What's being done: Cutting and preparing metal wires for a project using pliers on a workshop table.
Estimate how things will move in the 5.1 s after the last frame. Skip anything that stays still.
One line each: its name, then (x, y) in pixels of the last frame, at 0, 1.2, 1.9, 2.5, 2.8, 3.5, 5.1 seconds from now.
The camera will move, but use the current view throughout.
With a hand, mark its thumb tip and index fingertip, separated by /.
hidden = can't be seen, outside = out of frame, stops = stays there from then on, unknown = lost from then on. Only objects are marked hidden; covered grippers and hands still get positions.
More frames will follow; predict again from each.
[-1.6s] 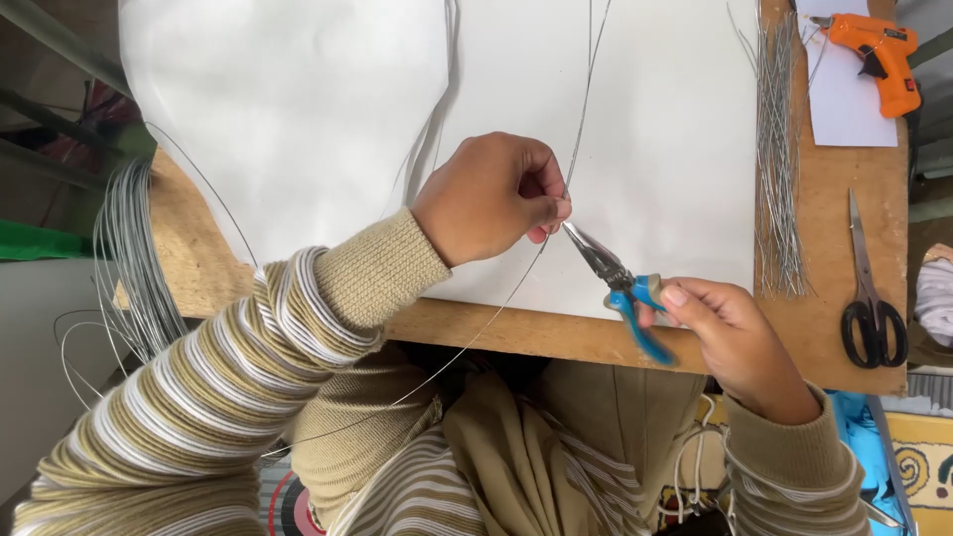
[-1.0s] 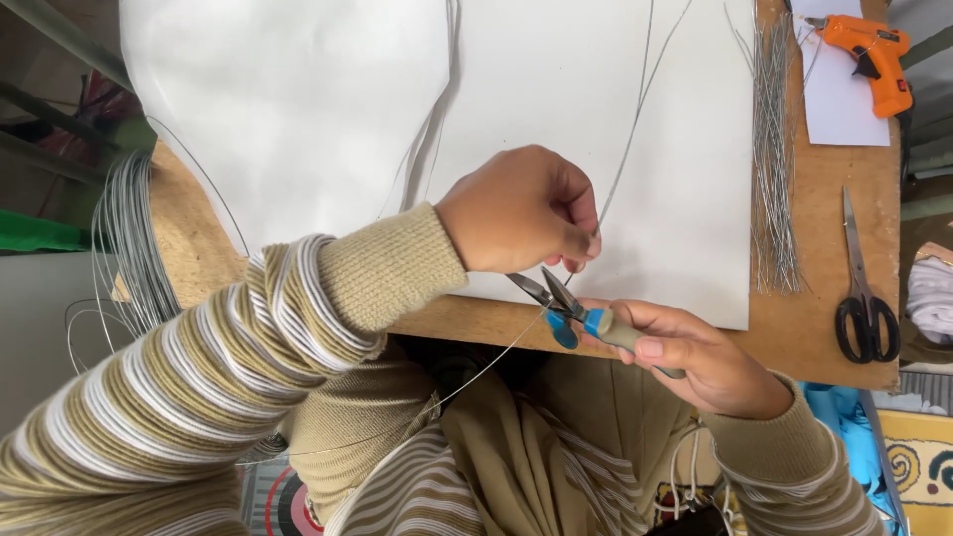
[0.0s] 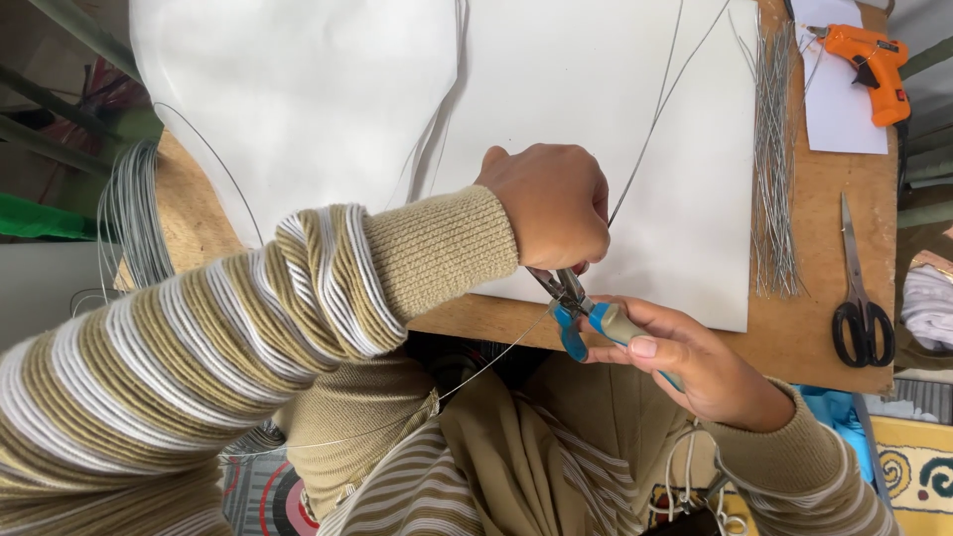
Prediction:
blue and grey needle-nose pliers: (584, 310) (610, 294) (630, 222) (640, 206) (641, 209) (646, 216) (646, 216)
curved length of thin silver wire: (652, 131) (700, 143) (566, 57) (618, 111) (605, 114) (540, 130) (550, 143)
curved length of thin silver wire: (652, 131) (700, 144) (566, 57) (618, 111) (608, 114) (539, 130) hidden
left hand: (563, 250)/(579, 259) (617, 227)/(622, 229) (569, 115)/(568, 113) (563, 239)/(564, 233) (561, 252)/(561, 241) (534, 109)/(525, 93) unknown
right hand: (631, 339)/(582, 310) (590, 320)/(593, 312) (622, 248)/(649, 221) (642, 189)/(659, 158) (597, 160)/(596, 151) (547, 189)/(549, 196) (450, 430)/(429, 423)

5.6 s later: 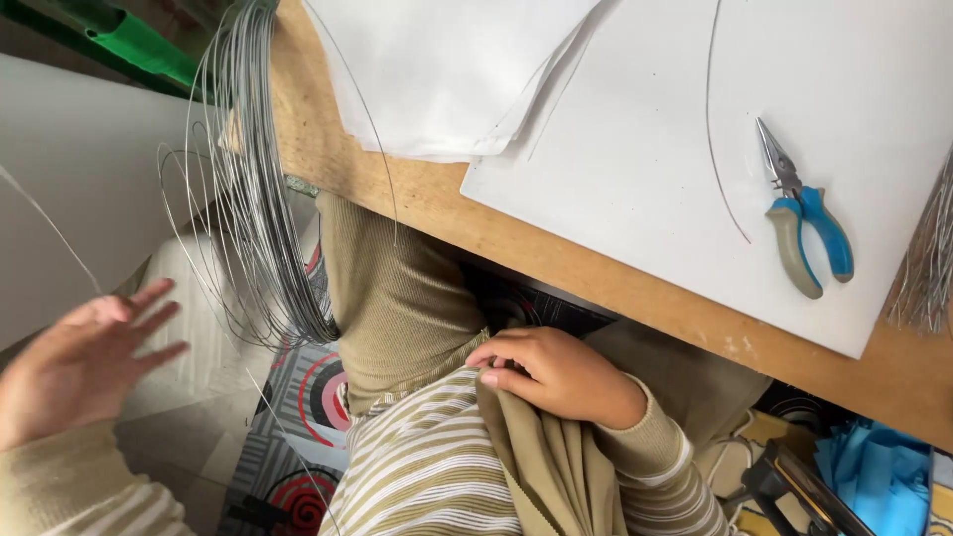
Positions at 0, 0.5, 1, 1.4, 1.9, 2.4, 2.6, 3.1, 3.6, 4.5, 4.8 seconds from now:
coil of silver wire: (256, 186) (258, 179) (286, 173) (291, 191) (273, 194) (275, 168) stops
curved length of thin silver wire: (82, 268) (69, 245) (408, 260) (469, 216) (558, 152) (659, 224) (639, 213) (658, 266) (637, 266) (641, 290) (634, 285)
left hand: (111, 322)/(119, 322) (102, 287)/(108, 295) (417, 290)/(430, 304) (356, 387)/(363, 423) (553, 208)/(575, 205) (649, 236)/(665, 222) (623, 227)/(638, 216) (620, 277)/(638, 285) (623, 277)/(637, 281) (613, 305)/(623, 306) (604, 299)/(611, 302)
right hand: (484, 376)/(470, 365) (472, 364)/(455, 334) (632, 249)/(642, 167) (658, 212)/(776, 162) (581, 283)/(651, 206) (570, 297)/(653, 236) (608, 291)/(637, 228) (657, 259)/(658, 244) (735, 211)/(786, 197) (771, 220)/(757, 229) (758, 217)/(737, 198)

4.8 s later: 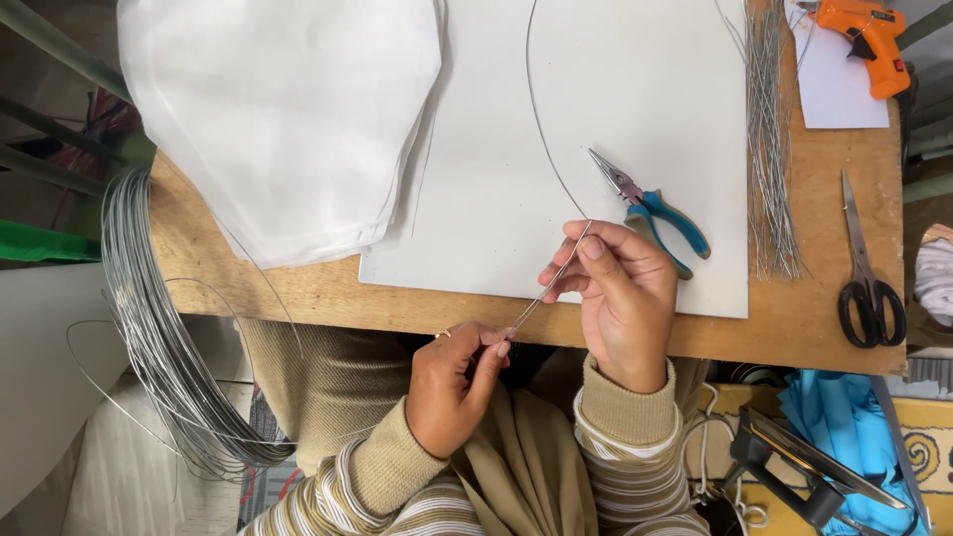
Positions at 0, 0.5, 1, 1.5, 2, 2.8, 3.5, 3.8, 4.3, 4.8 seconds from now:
coil of silver wire: (152, 328) (152, 328) (152, 328) (152, 328) (152, 328) (150, 337) (144, 354) (154, 355) (148, 361) (147, 346)
curved length of thin silver wire: (518, 325) (530, 316) (524, 290) (532, 311) (531, 296) (538, 302) (542, 281) (560, 302) (588, 270) (579, 273)
left hand: (500, 343)/(509, 343) (512, 327)/(537, 329) (509, 294)/(530, 303) (519, 315)/(537, 324) (519, 298)/(529, 329) (519, 316)/(531, 345) (468, 337)/(477, 374) (483, 352)/(494, 383) (556, 281)/(578, 295) (553, 289)/(572, 303)
right hand: (588, 242)/(571, 229) (587, 246)/(573, 251) (564, 251)/(550, 244) (572, 263)/(560, 258) (565, 257)/(564, 244) (610, 177)/(592, 184) (671, 188)/(669, 147) (675, 212)/(669, 199) (673, 230)/(671, 219) (671, 211)/(666, 180)

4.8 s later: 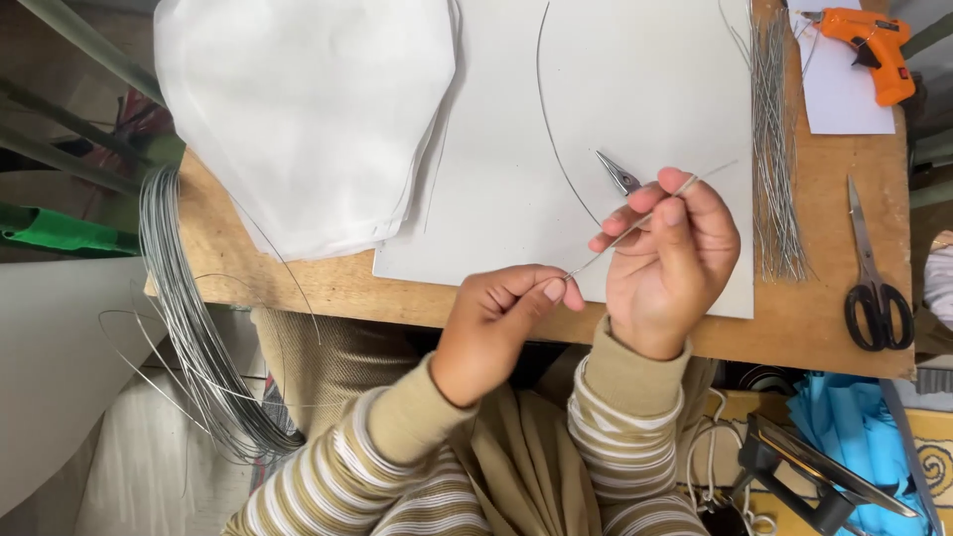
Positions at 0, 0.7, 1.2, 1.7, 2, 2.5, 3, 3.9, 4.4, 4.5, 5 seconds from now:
blue and grey needle-nose pliers: (631, 188) (631, 188) (631, 188) (631, 188) (631, 188) (631, 188) (631, 188) (631, 188) (643, 203) (651, 204) (547, 274)
coil of silver wire: (186, 316) (183, 309) (180, 311) (163, 245) (161, 231) stops
curved length of thin silver wire: (587, 265) (589, 279) (578, 257) (488, 199) (559, 103) (519, 108) (540, 110) (504, 134) (607, 143) (586, 155) (526, 151)
left hand: (562, 279)/(580, 293) (555, 292)/(571, 317) (554, 273)/(567, 311) (498, 65)/(511, 97) (582, 49)/(590, 95) (554, 21)/(569, 43) (585, 38)/(607, 77) (482, 168)/(483, 187) (555, 143)/(563, 178) (541, 164)/(539, 195) (509, 184)/(499, 210)
right hand: (676, 207)/(671, 177) (708, 194)/(690, 190) (663, 158)/(655, 160) (512, 240)/(455, 228) (510, 250)/(492, 253) (445, 233)/(428, 235) (448, 237)/(437, 244) (584, 223)/(583, 220) (654, 226)/(670, 231) (672, 225)/(676, 228) (572, 313)/(558, 332)

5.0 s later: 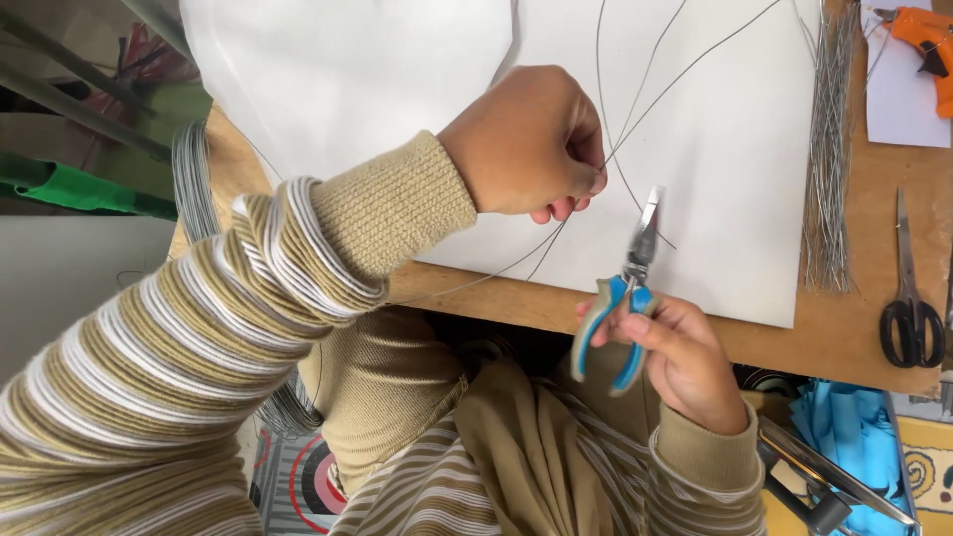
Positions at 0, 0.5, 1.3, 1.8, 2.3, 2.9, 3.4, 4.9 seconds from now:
blue and grey needle-nose pliers: (631, 283) (615, 300) (517, 307) (520, 303) (531, 289) (520, 278) (514, 271) (522, 239)
curved length of thin silver wire: (616, 146) (627, 148) (616, 148) (600, 134) (584, 131) (572, 113) (566, 105) hidden
left hand: (590, 180)/(579, 208) (608, 197)/(593, 211) (557, 182)/(560, 178) (548, 173)/(548, 174) (539, 165)/(550, 187) (541, 138)/(545, 156) (535, 137)/(530, 144) (526, 92)/(547, 98)
right hand: (629, 318)/(611, 336) (623, 356)/(628, 377) (521, 341)/(497, 331) (520, 331)/(505, 335) (549, 327)/(540, 289) (539, 306)/(500, 286) (537, 299)/(498, 281) (537, 261)/(500, 248)

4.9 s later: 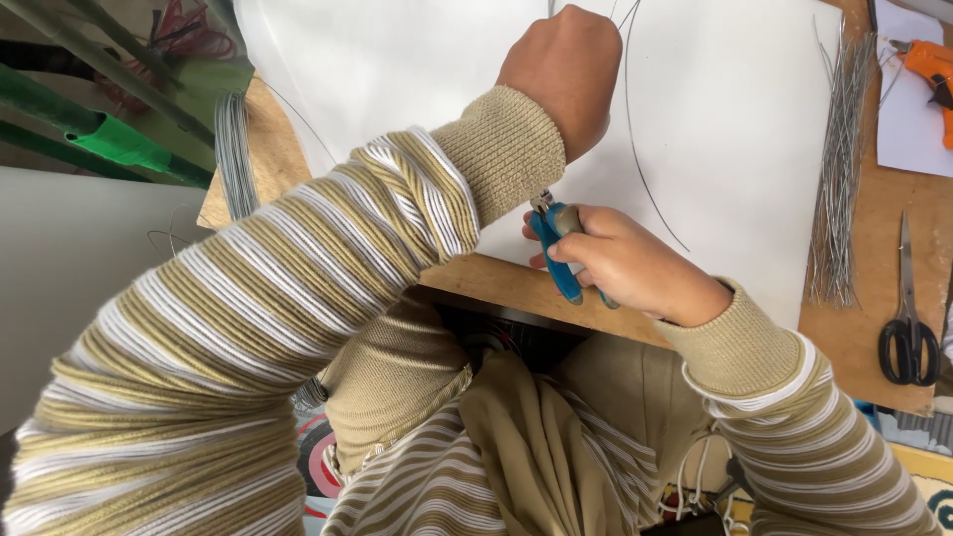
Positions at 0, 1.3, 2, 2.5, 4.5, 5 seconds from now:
blue and grey needle-nose pliers: (551, 220) (559, 209) (554, 240) (580, 270) (724, 210) (726, 212)
curved length of thin silver wire: hidden (558, 47) (537, 190) (575, 217) hidden hidden
left hand: (558, 87)/(579, 93) (552, 49)/(557, 55) (459, 259)/(455, 274) (484, 263)/(482, 276) unknown
right hand: (559, 247)/(522, 234) (549, 236)/(564, 224) (538, 269)/(542, 255) (600, 304)/(558, 292) (701, 230)/(729, 223) (694, 234)/(730, 224)

